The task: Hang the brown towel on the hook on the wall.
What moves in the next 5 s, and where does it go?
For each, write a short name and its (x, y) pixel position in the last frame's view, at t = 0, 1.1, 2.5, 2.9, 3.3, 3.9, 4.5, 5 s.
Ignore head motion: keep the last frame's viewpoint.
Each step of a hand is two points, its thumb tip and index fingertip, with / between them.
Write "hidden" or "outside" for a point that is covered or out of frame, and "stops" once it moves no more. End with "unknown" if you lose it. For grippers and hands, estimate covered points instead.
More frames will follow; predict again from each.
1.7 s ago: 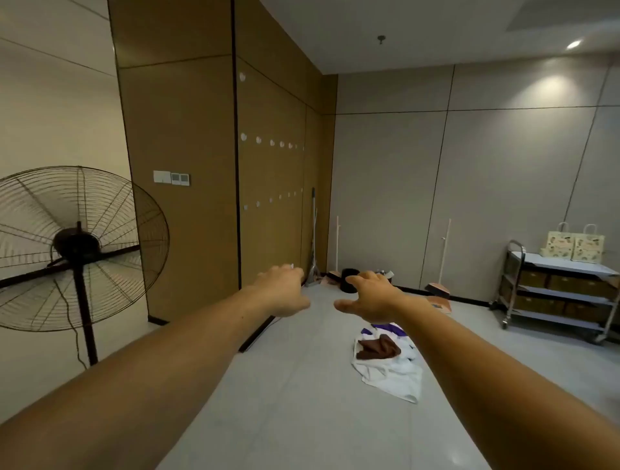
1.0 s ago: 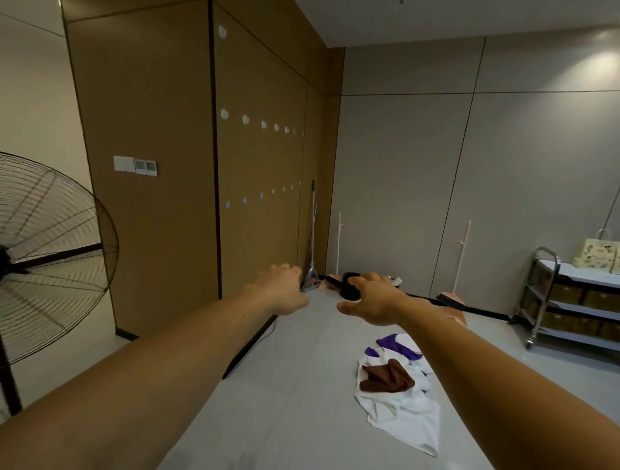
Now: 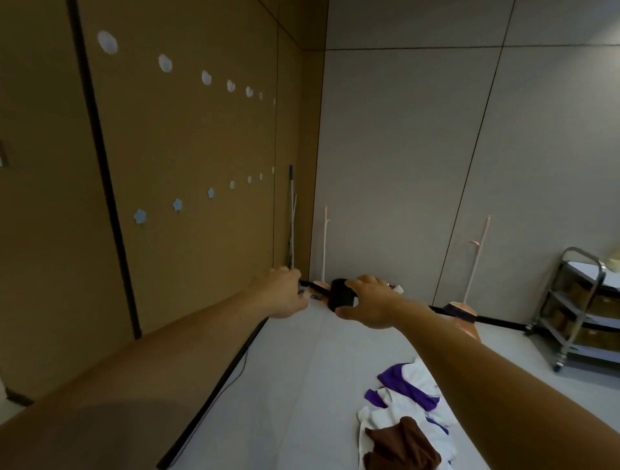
brown towel: (401, 447) (401, 447) (406, 433) (384, 370) (381, 311) (353, 236) (297, 230) (273, 220)
left hand: (307, 298)/(296, 277) (367, 291)/(367, 283) (361, 415)/(362, 414) (383, 363)/(389, 362) (391, 299)/(389, 298) (355, 232)/(345, 230) (289, 192)/(294, 200) (256, 195)/(260, 202)
right hand: (335, 310)/(343, 282) (378, 291)/(388, 288) (371, 423)/(373, 425) (391, 356)/(393, 359) (392, 295)/(397, 301) (350, 218)/(347, 220) (296, 199)/(293, 207) (296, 186)/(295, 194)

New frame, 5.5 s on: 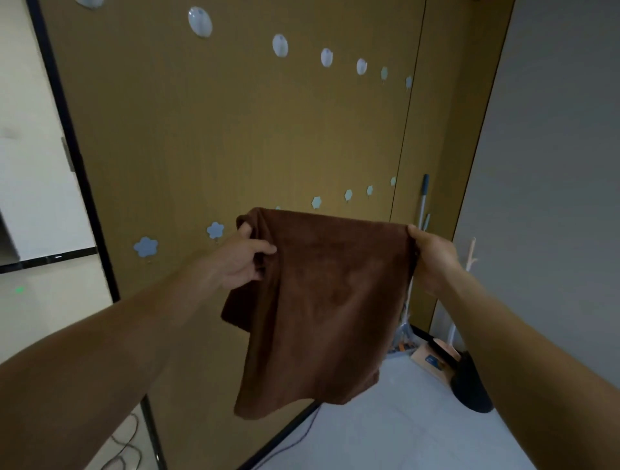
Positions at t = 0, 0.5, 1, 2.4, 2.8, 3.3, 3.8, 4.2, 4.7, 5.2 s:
brown towel: (325, 305) (329, 326) (322, 325) (264, 330) (230, 309) (232, 279) (231, 282) (234, 288) (231, 291) (237, 296)
left hand: (275, 249)/(275, 229) (250, 253)/(249, 259) (247, 252)/(247, 252) (172, 254)/(172, 247) (213, 255)/(205, 263) (200, 232)/(196, 237) (209, 256)/(208, 267) (217, 259)/(204, 255) (222, 250)/(216, 245) (227, 260)/(230, 258)
right hand: (404, 231)/(398, 237) (421, 233)/(420, 240) (415, 248)/(414, 260) (283, 248)/(286, 249) (247, 237)/(246, 238) (234, 227)/(238, 231) (226, 244)/(232, 247) (226, 247)/(231, 241) (229, 251)/(219, 249) (217, 256)/(220, 257)

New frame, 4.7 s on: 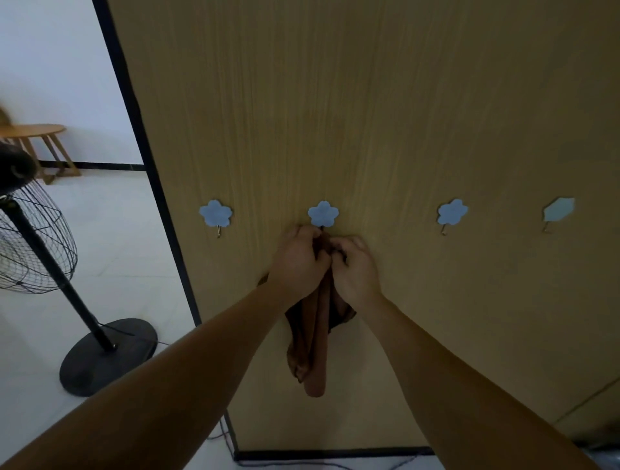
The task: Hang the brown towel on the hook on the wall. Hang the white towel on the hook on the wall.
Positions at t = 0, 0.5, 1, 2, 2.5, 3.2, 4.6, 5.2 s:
brown towel: (314, 318) (317, 334) (307, 336) (304, 334) (229, 366) hidden hidden hidden
left hand: (323, 247)/(319, 234) (326, 266)/(332, 265) (313, 272)/(314, 268) (322, 266)/(316, 234) (311, 347)/(310, 301) unknown
right hand: (335, 251)/(325, 241) (312, 255)/(317, 258) (317, 275)/(316, 287) (322, 266)/(328, 255) (349, 361)/(382, 333) unknown

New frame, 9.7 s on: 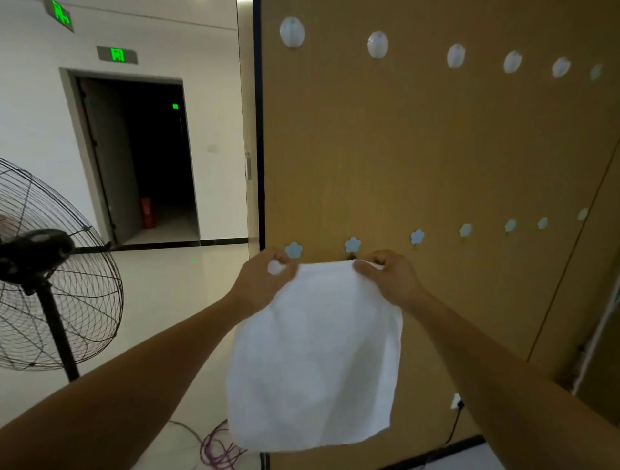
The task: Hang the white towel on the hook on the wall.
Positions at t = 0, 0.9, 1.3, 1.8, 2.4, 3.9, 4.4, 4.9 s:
brown towel: (352, 257) (352, 257) (352, 257) (352, 257) (352, 257) (359, 321) (357, 324) (354, 326)
white towel: (315, 354) (297, 317) (298, 328) (296, 332) (296, 321) (290, 325) stops
left hand: (294, 264)/(290, 266) (276, 269)/(271, 280) (288, 282)/(280, 284) (297, 285)/(299, 281) (295, 343)/(285, 333) (370, 298)/(376, 290) (367, 291)/(367, 294) (367, 297)/(372, 296)
right hand: (356, 262)/(361, 274) (302, 264)/(310, 267) (297, 271)/(302, 270) (294, 291)/(297, 279) (303, 336)/(313, 317) (377, 314)/(384, 315) (385, 311)/(377, 313) (386, 329)/(388, 330)

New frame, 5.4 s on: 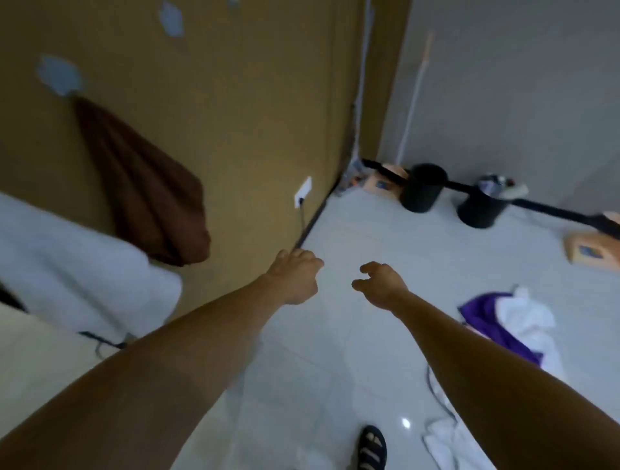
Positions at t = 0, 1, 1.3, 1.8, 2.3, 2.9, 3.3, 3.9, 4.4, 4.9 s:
white towel: hidden (517, 428) (508, 425) (530, 417) outside outside outside (599, 295) (551, 427) outside
left hand: (313, 278)/(321, 259) (462, 428)/(456, 414) (465, 435)/(458, 429) (503, 412)/(498, 410) outside outside outside (507, 284)/(455, 270) (323, 454)/(300, 403) outside/(76, 446)
right hand: (353, 282)/(360, 268) outside (472, 457)/(474, 452) (503, 449)/(522, 445) outside outside outside outside (602, 160)/(585, 154) (539, 250)/(518, 246)

